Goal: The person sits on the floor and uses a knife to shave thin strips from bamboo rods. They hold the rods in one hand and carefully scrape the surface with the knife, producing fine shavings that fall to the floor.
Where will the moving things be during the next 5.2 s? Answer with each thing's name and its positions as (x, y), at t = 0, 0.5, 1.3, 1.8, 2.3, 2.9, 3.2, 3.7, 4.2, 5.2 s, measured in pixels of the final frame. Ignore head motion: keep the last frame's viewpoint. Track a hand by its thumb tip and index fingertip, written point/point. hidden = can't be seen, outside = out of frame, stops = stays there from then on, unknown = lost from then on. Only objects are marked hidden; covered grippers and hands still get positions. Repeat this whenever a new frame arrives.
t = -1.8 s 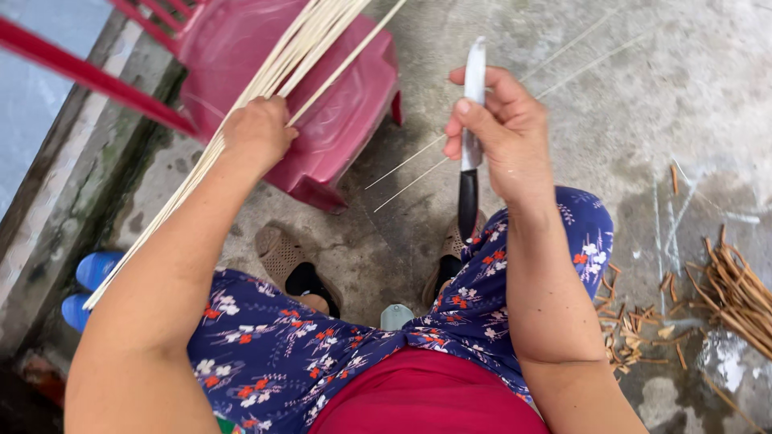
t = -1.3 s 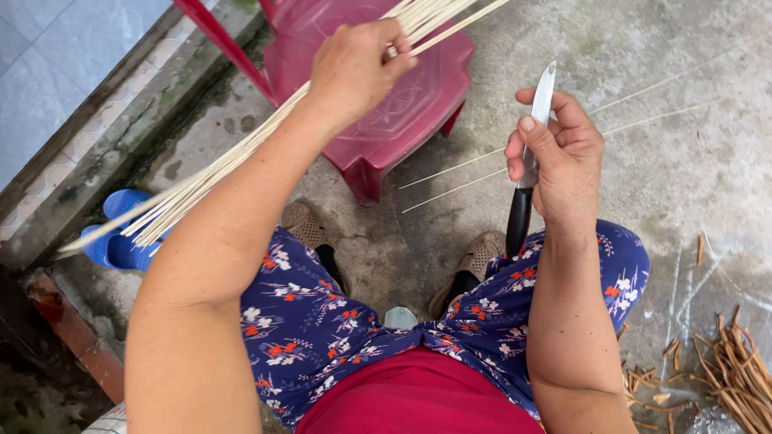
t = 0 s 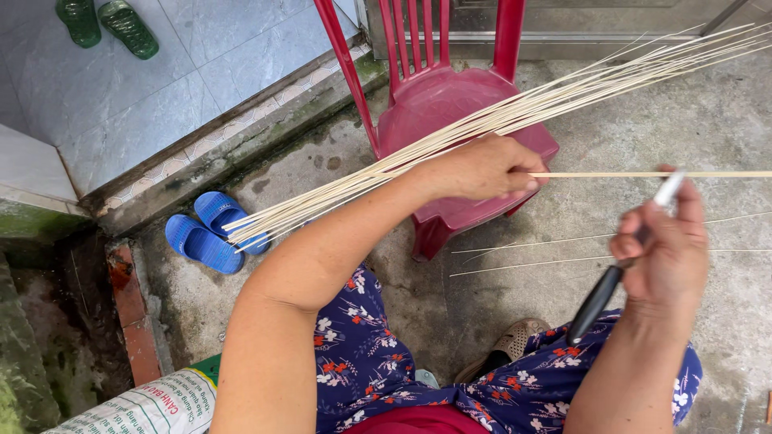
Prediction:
black-handled knife: (626, 257) (647, 256) (618, 236) (583, 268) (567, 270) (572, 272) (576, 278) (577, 269) (579, 273) (575, 252)
long bamboo strip: (603, 175) (626, 134) (631, 141) (663, 182) (660, 195) (659, 193) (659, 186) (659, 182) (662, 185) (680, 186)
left hand: (542, 186)/(549, 177) (481, 140)/(486, 148) (555, 159)/(580, 139) (579, 189)/(601, 168) (592, 205)/(618, 183) (590, 214)/(618, 191) (588, 210)/(617, 188) (593, 214)/(616, 189) (583, 212)/(593, 198) (565, 200)/(562, 193)
right hand: (649, 203)/(664, 173) (695, 204)/(697, 188) (623, 203)/(616, 198) (608, 244)/(621, 186) (571, 252)/(601, 196) (579, 253)/(603, 205) (588, 256)/(603, 203) (589, 247)/(605, 206) (595, 240)/(607, 199) (558, 230)/(603, 207)

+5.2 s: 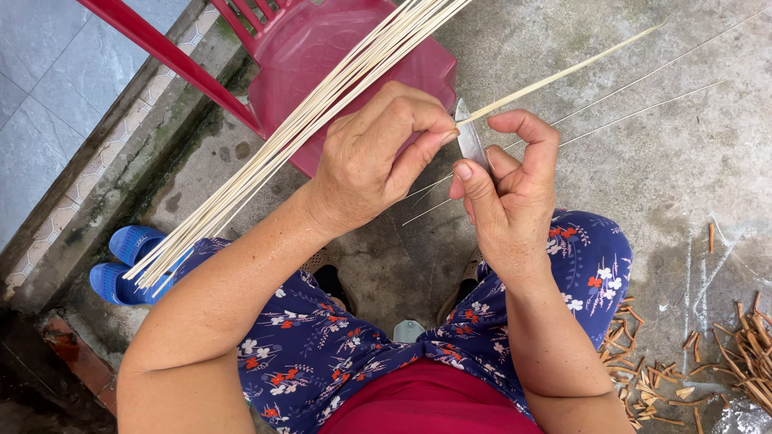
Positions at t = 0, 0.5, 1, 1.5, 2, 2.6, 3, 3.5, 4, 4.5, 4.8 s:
black-handled knife: (485, 178) (468, 189) (461, 189) (460, 190) (458, 186) (469, 194) (500, 185) (524, 168) (490, 182) (492, 181) (517, 167)
long bamboo strip: (555, 77) (540, 85) (525, 72) (508, 72) (496, 74) (496, 91) (527, 112) (551, 114) (540, 112) (535, 116) (528, 126)
left hand: (449, 131)/(439, 126) (430, 154)/(420, 146) (415, 165)/(404, 153) (413, 162)/(405, 150) (420, 148)/(422, 142) (431, 163)/(436, 178) (435, 194)/(436, 206) (394, 194)/(401, 194) (446, 169)/(450, 180) (397, 183)/(398, 196) (365, 186)/(371, 194)
right hand: (461, 161)/(499, 120) (449, 175)/(477, 134) (441, 176)/(453, 124) (439, 173)/(452, 119) (432, 176)/(450, 123) (451, 181)/(465, 131) (490, 157)/(500, 119) (520, 141)/(538, 117) (468, 169)/(486, 135) (483, 162)/(503, 129) (508, 150)/(531, 125)

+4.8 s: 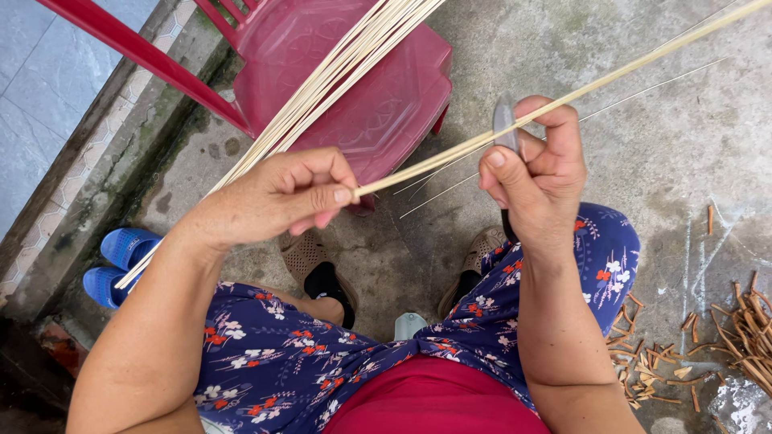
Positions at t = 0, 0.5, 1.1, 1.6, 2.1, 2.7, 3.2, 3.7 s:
black-handled knife: (508, 166) (474, 172) (540, 149) (500, 167) (545, 148) (500, 158) (563, 143) (494, 159)
long bamboo strip: (519, 123) (498, 121) (516, 113) (475, 129) (445, 131) (441, 140) (389, 151) (408, 160)
left hand: (349, 192)/(357, 199) (420, 165)/(421, 176) (324, 172)/(334, 173) (407, 156)/(415, 174) (325, 171)/(335, 184) (402, 154)/(409, 174) (328, 172)/(340, 186) (398, 166)/(410, 187)
right hand: (498, 148)/(522, 121) (453, 158)/(475, 124) (531, 123)/(555, 98) (488, 136)/(502, 113) (539, 120)/(558, 89) (481, 143)/(496, 105) (555, 115)/(568, 89) (480, 140)/(491, 105)

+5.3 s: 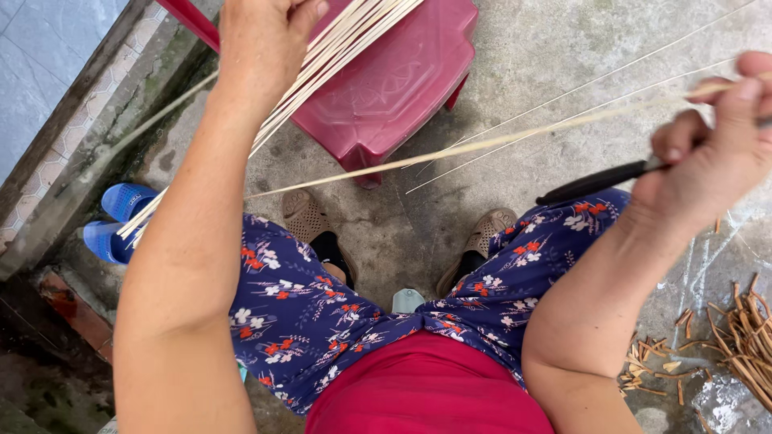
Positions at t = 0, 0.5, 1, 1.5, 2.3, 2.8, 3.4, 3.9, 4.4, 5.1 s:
black-handled knife: (657, 163) (680, 172) (606, 82) (502, 55) (630, 47) (644, 57) (619, 75) (491, 121) (482, 125) (490, 127)
long bamboo strip: (223, 70) (245, 56) (269, 40) (294, 24) (347, 52) (352, 35) outside (450, 4) (555, 58) (525, 24)
thin split bamboo strip: (495, 142) (516, 148) (441, 86) (312, 125) stops
right hand: (743, 96)/(728, 97) (761, 117)/(742, 133) outside (475, 3)/outside outside outside outside (471, 72)/(458, 41) (459, 82)/(452, 43) (465, 90)/(451, 47)

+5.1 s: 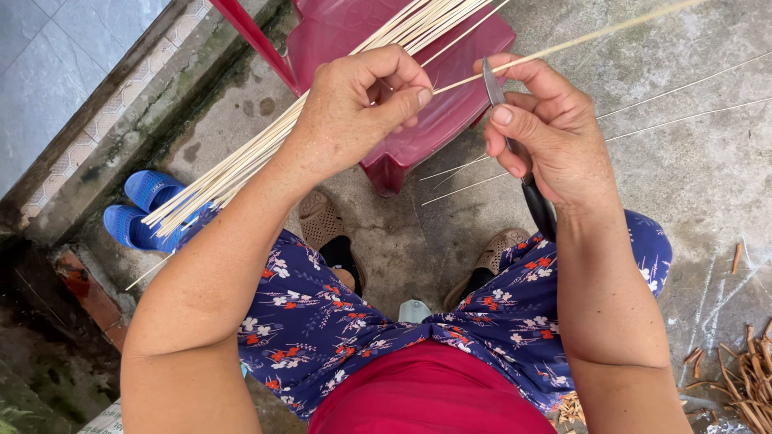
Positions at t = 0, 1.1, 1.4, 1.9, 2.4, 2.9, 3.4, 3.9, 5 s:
black-handled knife: (515, 147) (633, 109) (654, 106) (512, 153) (498, 157) (506, 159) (497, 163) (495, 172) (491, 167)
long bamboo strip: (561, 47) outside outside (527, 61) (449, 110) (455, 119) (451, 126) (454, 140) (439, 113)
left hand: (424, 94)/(422, 94) outside outside (312, 69)/(316, 48) (419, 128)/(424, 120) (426, 138)/(432, 129) (437, 150)/(439, 134) (433, 156)/(441, 149) (426, 127)/(434, 118)
right hand: (493, 108)/(482, 64) (661, 33)/(665, 12) (687, 31)/(691, 5) (492, 108)/(487, 67) (473, 120)/(476, 81) (489, 123)/(491, 92) (478, 132)/(479, 106) (478, 141)/(479, 123) (477, 147)/(467, 113)

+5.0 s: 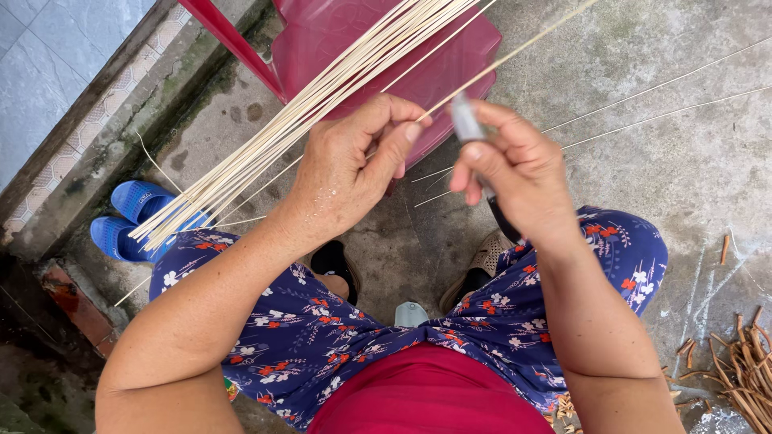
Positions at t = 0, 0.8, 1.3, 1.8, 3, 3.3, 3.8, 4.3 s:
black-handled knife: (482, 166) (465, 166) (471, 169) (492, 151) (531, 139) (512, 152) (473, 167) (586, 128)
long bamboo strip: (428, 113) (469, 123) (478, 133) (453, 146) (449, 143) (436, 135) (480, 130) (430, 134)
left hand: (415, 127)/(424, 118) (433, 145)/(455, 126) (433, 161)/(454, 146) (426, 161)/(446, 151) (416, 155)/(430, 153) (404, 153)/(416, 148) (434, 156)/(443, 152) (397, 147)/(407, 148)
right hand: (468, 146)/(457, 112) (458, 162)/(455, 101) (463, 163)/(459, 133) (493, 138)/(488, 123) (537, 109)/(528, 94) (508, 145)/(506, 102) (467, 158)/(459, 130) (594, 114)/(584, 81)

